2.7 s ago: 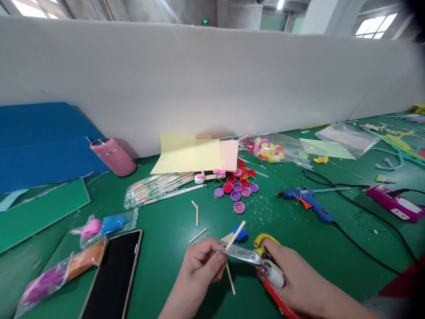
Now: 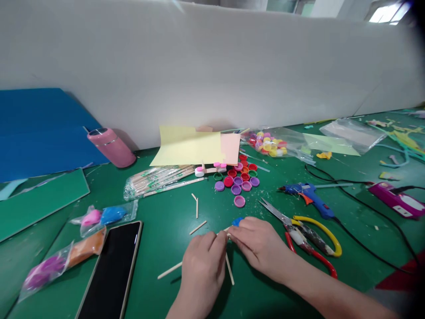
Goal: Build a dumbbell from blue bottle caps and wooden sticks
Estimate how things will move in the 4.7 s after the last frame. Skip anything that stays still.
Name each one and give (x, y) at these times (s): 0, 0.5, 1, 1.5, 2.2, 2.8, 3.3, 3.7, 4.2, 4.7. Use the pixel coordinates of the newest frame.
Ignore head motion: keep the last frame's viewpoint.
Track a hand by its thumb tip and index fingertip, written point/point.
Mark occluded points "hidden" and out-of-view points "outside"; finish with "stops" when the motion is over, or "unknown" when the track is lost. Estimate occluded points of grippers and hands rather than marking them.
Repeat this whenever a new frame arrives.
scissors with red and yellow handles: (297, 232) (297, 232) (297, 232) (297, 232) (295, 232) (288, 238) (260, 253) (262, 256) (263, 257) (268, 262)
long wooden stick: (186, 262) (207, 254) (226, 234) (227, 244) (213, 264) (214, 269) (212, 239) (213, 244) (215, 244) (221, 248)
short wooden stick: hidden hidden hidden hidden (222, 231) (200, 237) (204, 253) (203, 250) (203, 252) (205, 256)
left hand: (222, 245)/(227, 235) (232, 246)/(239, 252) (227, 240)/(232, 243) (231, 238)/(233, 244) (222, 230)/(224, 235) (215, 228)/(225, 232) (214, 239)/(220, 235) (217, 245)/(223, 240) (220, 245)/(228, 246) (223, 250)/(232, 256)
right hand: (233, 237)/(232, 244) (239, 240)/(237, 254) (242, 229)/(234, 238) (234, 236)/(227, 238) (307, 245)/(304, 226) (296, 257)/(285, 229) (273, 295)/(257, 235) (278, 299)/(257, 237) (283, 296)/(258, 241) (272, 294)/(271, 267)

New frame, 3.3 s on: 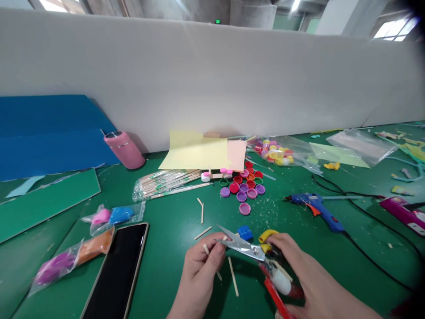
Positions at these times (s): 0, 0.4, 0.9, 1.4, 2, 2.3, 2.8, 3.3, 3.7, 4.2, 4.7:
scissors with red and yellow handles: (268, 262) (270, 266) (271, 267) (277, 272) (276, 264) (276, 269) (277, 270) (287, 244) (245, 241) (262, 227) (260, 239)
long wooden stick: (219, 245) (220, 250) (222, 250) (229, 254) (231, 249) (227, 247) (228, 249) (224, 286) (231, 280) (238, 280) (219, 277)
short wooden stick: (211, 259) (210, 256) (211, 257) (213, 261) (211, 257) (211, 256) (212, 259) (216, 248) (214, 250) (211, 251) (208, 255)
left hand: (221, 245)/(227, 241) (224, 251)/(231, 247) (228, 251)/(236, 253) (231, 257)/(240, 264) (228, 252)/(236, 257) (225, 250)/(231, 256) (231, 252)/(235, 268) (233, 244)/(241, 247) (250, 260)/(252, 258) (229, 242)/(236, 255) (225, 239)/(236, 249)
right hand: (281, 309)/(264, 244) (286, 314)/(264, 246) (292, 311)/(265, 250) (280, 308)/(279, 279) (271, 288)/(276, 275) (276, 301)/(280, 277) (273, 301)/(280, 280) (267, 252)/(274, 250) (237, 254)/(237, 243) (235, 240)/(244, 227) (244, 263)/(251, 245)

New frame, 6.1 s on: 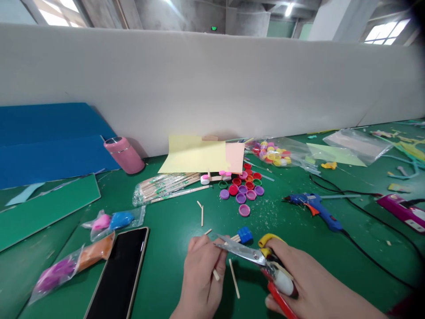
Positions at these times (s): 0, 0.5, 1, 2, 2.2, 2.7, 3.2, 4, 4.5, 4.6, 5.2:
scissors with red and yellow handles: (270, 266) (269, 265) (269, 269) (271, 266) (273, 268) (286, 250) (299, 248) (315, 252) stops
long wooden stick: (219, 247) (220, 245) (221, 243) (222, 241) (222, 242) (216, 241) (215, 269) (247, 300) (260, 294) stops
short wooden stick: (216, 275) (216, 274) (217, 273) (216, 271) (217, 271) (205, 266) (199, 247) (233, 285) (229, 278) (229, 278) (248, 269)
left hand: (222, 250)/(233, 252) (222, 248)/(230, 256) (221, 249)/(226, 265) (222, 248)/(228, 262) (223, 248)/(229, 263) (218, 244)/(225, 246) (204, 230)/(214, 230) (252, 270)/(256, 271) (240, 283)/(236, 268) (241, 286)/(236, 266) (237, 297)/(233, 276)
right hand: (272, 299)/(273, 270) (269, 295)/(273, 273) (266, 300)/(270, 276) (270, 298)/(275, 279) (271, 299)/(275, 280) (275, 263)/(283, 257) (306, 260)/(303, 241) (254, 248)/(256, 262) (262, 231)/(265, 242) stops

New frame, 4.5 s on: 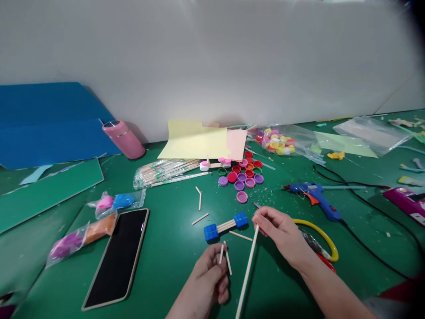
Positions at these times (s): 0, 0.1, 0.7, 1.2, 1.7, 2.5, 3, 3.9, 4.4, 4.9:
scissors with red and yellow handles: (307, 239) (307, 239) (307, 239) (307, 239) (307, 239) (307, 239) (290, 229) (295, 235) stops
long wooden stick: (248, 273) (248, 273) (249, 273) (242, 273) (181, 228) hidden hidden (167, 241) stops
short wooden stick: (228, 258) (228, 258) (228, 258) (228, 258) (228, 258) (228, 258) (228, 258) (232, 245) stops
short wooden stick: (221, 257) (222, 257) (240, 251) (240, 251) (240, 251) (240, 251) (240, 251) (238, 249) (233, 247) (233, 247)
short wooden stick: (241, 236) (241, 236) (241, 236) (241, 236) (241, 236) (241, 236) (241, 236) (238, 240) (234, 250) (235, 251)
left hand: (231, 262)/(229, 249) (232, 265)/(229, 248) (226, 274)/(225, 256) (228, 253)/(232, 262) (188, 230)/(185, 246) (199, 215)/(199, 220) (198, 211)/(198, 218) (240, 263)/(241, 255) (233, 270)/(239, 268) (230, 270)/(237, 273)
right hand: (255, 217)/(257, 227) (255, 218)/(257, 228) (255, 218)/(256, 228) (249, 220)/(250, 230) (238, 220)/(233, 219) (256, 224)/(252, 223) (286, 229)/(281, 225) (247, 241)/(245, 245) (238, 254)/(239, 252) (238, 252)/(236, 251)

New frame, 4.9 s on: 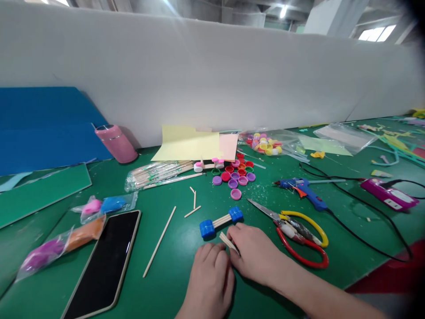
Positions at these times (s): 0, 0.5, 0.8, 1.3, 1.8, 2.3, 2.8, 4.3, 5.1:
short wooden stick: (226, 241) (224, 240) (229, 237) (231, 231) (228, 238) (223, 239) (225, 240) (234, 248) (236, 250)
short wooden stick: (229, 242) (225, 238) (231, 236) (234, 234) (235, 239) (233, 234) (230, 231) stops
short wooden stick: (230, 241) (225, 236) (233, 235) (236, 232) (237, 237) (235, 234) (235, 227) (236, 246) (238, 248)
left hand: (227, 264)/(234, 266) (229, 259)/(233, 265) (232, 255)/(237, 250) (234, 229)/(237, 238) (233, 236)/(234, 249) (225, 233)/(229, 243) (226, 235)/(227, 246) (240, 244)/(239, 254) (241, 244)/(237, 258)
right hand: (234, 246)/(232, 246) (234, 244)/(232, 248) (240, 243)/(239, 248) (231, 239)/(229, 238) (234, 244)/(232, 241) (235, 239)/(232, 239) (236, 234)/(236, 237) (233, 242)/(237, 243) (230, 239)/(237, 243)

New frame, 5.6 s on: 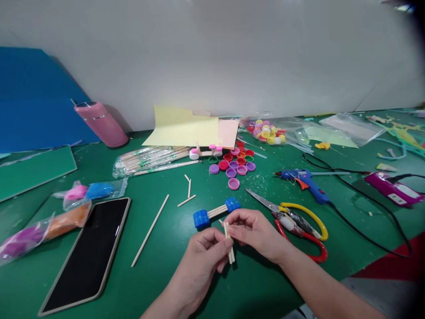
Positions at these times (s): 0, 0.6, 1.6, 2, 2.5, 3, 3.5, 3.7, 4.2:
short wooden stick: (228, 244) (228, 233) (224, 239) (225, 235) (223, 232) stops
short wooden stick: (231, 243) (231, 233) (227, 237) (227, 235) (225, 232) stops
left hand: (234, 237)/(228, 251) (230, 243)/(240, 241) (221, 245)/(229, 251) (227, 238)/(235, 238) (227, 234)/(231, 236) (224, 236)/(229, 238) stops
right hand: (226, 231)/(227, 231) (228, 241)/(225, 239) (226, 244)/(224, 243) (228, 241)/(228, 245) (223, 238)/(231, 246) (224, 237)/(225, 242) (222, 239)/(225, 244) stops

